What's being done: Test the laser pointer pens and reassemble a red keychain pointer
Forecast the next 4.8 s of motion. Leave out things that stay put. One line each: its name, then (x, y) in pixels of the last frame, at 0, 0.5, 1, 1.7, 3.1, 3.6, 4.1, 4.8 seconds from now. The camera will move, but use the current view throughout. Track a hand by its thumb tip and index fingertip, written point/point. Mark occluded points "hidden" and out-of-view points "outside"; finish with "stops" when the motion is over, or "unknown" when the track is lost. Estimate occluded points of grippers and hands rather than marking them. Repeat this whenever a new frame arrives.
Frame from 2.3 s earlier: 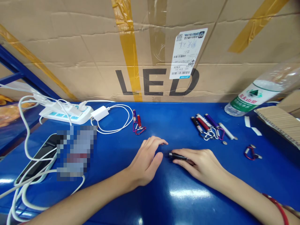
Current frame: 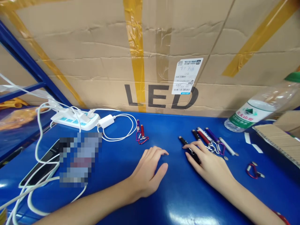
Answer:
black laser pointer pen: (188, 148) (191, 139) stops
red laser pointer body: (142, 131) (142, 131) (145, 136) (151, 138) (160, 145) (160, 145) (160, 146) (162, 149)
red carabiner clip: (144, 140) (144, 140) (151, 143) (158, 145) (169, 154) (169, 154) (169, 154) (174, 157)
left hand: (165, 163)/(170, 157) (166, 164)/(159, 145) (165, 167)/(163, 149) (166, 169)/(171, 154) (174, 179)/(171, 174) (172, 178)/(172, 171) (171, 178)/(171, 170) (171, 179)/(175, 169)
right hand: (189, 151)/(184, 148) (190, 153)/(189, 141) (175, 172)/(166, 161) (180, 160)/(182, 141) (179, 175)/(171, 171) (177, 173)/(169, 169) (177, 172)/(170, 173) (177, 170)/(171, 168)

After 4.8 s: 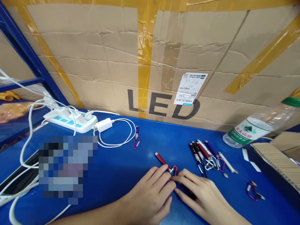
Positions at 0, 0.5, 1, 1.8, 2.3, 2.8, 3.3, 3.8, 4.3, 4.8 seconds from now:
red laser pointer body: (162, 161) (169, 181) (168, 183) (168, 177) (171, 184) (174, 189) (174, 193) (172, 183) (169, 189) (166, 184)
red carabiner clip: (174, 171) (175, 184) (174, 182) (176, 176) (185, 188) (186, 191) (187, 192) (188, 186) (189, 192) (180, 180)
left hand: (171, 197)/(175, 185) (165, 189)/(171, 174) (165, 185)/(165, 183) (165, 177)/(168, 178) (169, 183)/(172, 183) (173, 188)/(173, 187) (175, 194)/(174, 191) (170, 184)/(174, 183) (177, 192)/(166, 189) (173, 186)/(167, 187)
right hand: (177, 186)/(170, 183) (177, 192)/(179, 195) (180, 190)/(179, 194) (181, 186)/(180, 183) (182, 190)/(174, 180) (178, 196)/(180, 189) (178, 198)/(176, 191) (180, 189)/(179, 185) (183, 186)/(188, 193) (180, 184)/(179, 177)

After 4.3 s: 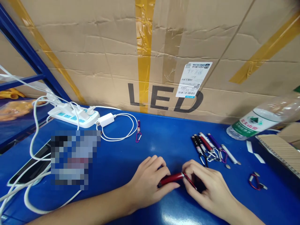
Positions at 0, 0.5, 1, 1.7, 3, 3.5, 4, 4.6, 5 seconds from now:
red laser pointer body: (171, 179) (168, 175) (159, 158) (164, 159) (165, 171) (163, 169) (164, 173) stops
red carabiner clip: (190, 182) (181, 171) (172, 169) (176, 176) (185, 168) (180, 174) (182, 176) (177, 173) (175, 175)
small pointer end cap: hidden (174, 163) (166, 166) (169, 177) (180, 171) (177, 181) (175, 180) hidden hidden
left hand: (179, 182)/(167, 179) (175, 176)/(169, 177) (162, 159)/(165, 158) (165, 161)/(167, 157) (177, 182)/(174, 173) (172, 174)/(172, 172) (171, 176)/(169, 180) (171, 177)/(166, 180) (168, 172)/(166, 179)
right hand: (185, 176)/(189, 183) (181, 175)/(181, 168) (177, 175)/(172, 166) (175, 179)/(169, 175) (182, 169)/(181, 168) (180, 172)/(176, 164) (177, 176)/(180, 174) (177, 178)/(169, 167) (177, 180)/(167, 162)

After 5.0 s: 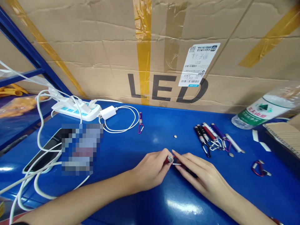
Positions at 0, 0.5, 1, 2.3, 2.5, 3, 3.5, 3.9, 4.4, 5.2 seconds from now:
red laser pointer body: (168, 160) (170, 163) (166, 160) (160, 150) (160, 148) (164, 151) (171, 159) (174, 164) (172, 161) (170, 160)
red carabiner clip: (177, 162) (178, 166) (177, 156) (182, 145) stops
small pointer end cap: hidden hidden (174, 158) (164, 155) (164, 154) hidden hidden hidden hidden hidden
silver button battery: hidden hidden hidden hidden (185, 165) (181, 161) (185, 156) (178, 164) hidden hidden
left hand: (171, 160)/(169, 166) (173, 164)/(171, 170) (173, 160)/(170, 166) (169, 155)/(163, 155) (167, 153)/(162, 153) (169, 153)/(168, 155) (173, 159)/(178, 162) (175, 162)/(179, 168) (174, 160)/(178, 164) (174, 162)/(174, 164)
right hand: (180, 167)/(169, 151) (181, 167)/(172, 159) (183, 161)/(171, 151) (182, 172)/(182, 166) (182, 166)/(180, 162) (182, 163)/(178, 162) (188, 160)/(183, 156) (181, 171)/(179, 173) (177, 158)/(175, 138) (176, 161)/(172, 158)

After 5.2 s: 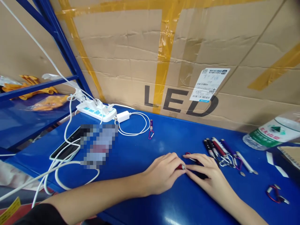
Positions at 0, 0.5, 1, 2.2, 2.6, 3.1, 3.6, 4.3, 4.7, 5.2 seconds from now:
red laser pointer body: (180, 167) (180, 164) (175, 160) (173, 153) (173, 153) (183, 164) (185, 167) (186, 165) (185, 165) (185, 168)
small pointer end cap: hidden hidden (176, 173) hidden (179, 175) (189, 169) (194, 165) (194, 167) (191, 166) (191, 169)
left hand: (184, 169)/(184, 172) (183, 166)/(184, 170) (181, 161)/(180, 166) (179, 153)/(175, 160) (174, 151)/(175, 161) (187, 164)/(185, 168) (187, 166)/(188, 170) (187, 166)/(189, 169) (184, 165)/(187, 169) (185, 169)/(188, 173)
right hand: (185, 169)/(181, 166) (182, 173)/(178, 171) (187, 168)/(182, 165) (181, 177)/(171, 173) (181, 176)/(184, 180) (188, 173)/(185, 169) (194, 164)/(188, 164) (196, 166)/(192, 166) (193, 169)/(195, 173) (193, 172)/(196, 179)

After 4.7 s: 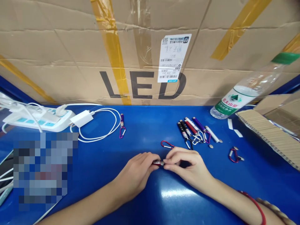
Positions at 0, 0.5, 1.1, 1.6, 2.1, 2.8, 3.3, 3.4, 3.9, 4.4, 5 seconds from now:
red laser pointer body: (156, 162) (157, 166) (148, 157) (152, 164) (154, 169) (155, 165) (153, 162) (153, 162) (152, 161) (153, 163) (152, 165)
small pointer end cap: (162, 163) (162, 166) (151, 157) (156, 166) (160, 169) (160, 165) (157, 163) (157, 162) (155, 161) (156, 163) (155, 166)
left hand: (155, 163)/(160, 164) (157, 166)/(161, 168) (147, 158)/(156, 155) (151, 164)/(154, 168) (155, 167)/(154, 174) (154, 167)/(162, 161) (152, 165)/(159, 162) (152, 164)/(159, 161) (151, 162)/(158, 159) (153, 165)/(159, 162) (154, 168)/(158, 164)
right hand: (163, 166)/(166, 170) (163, 171)/(168, 176) (153, 162)/(156, 164) (161, 165)/(160, 174) (158, 169)/(164, 176) (157, 164)/(170, 169) (160, 164)/(158, 164) (161, 165)/(158, 164) (165, 164)/(156, 164) (168, 165)/(155, 168) (162, 165)/(155, 172)

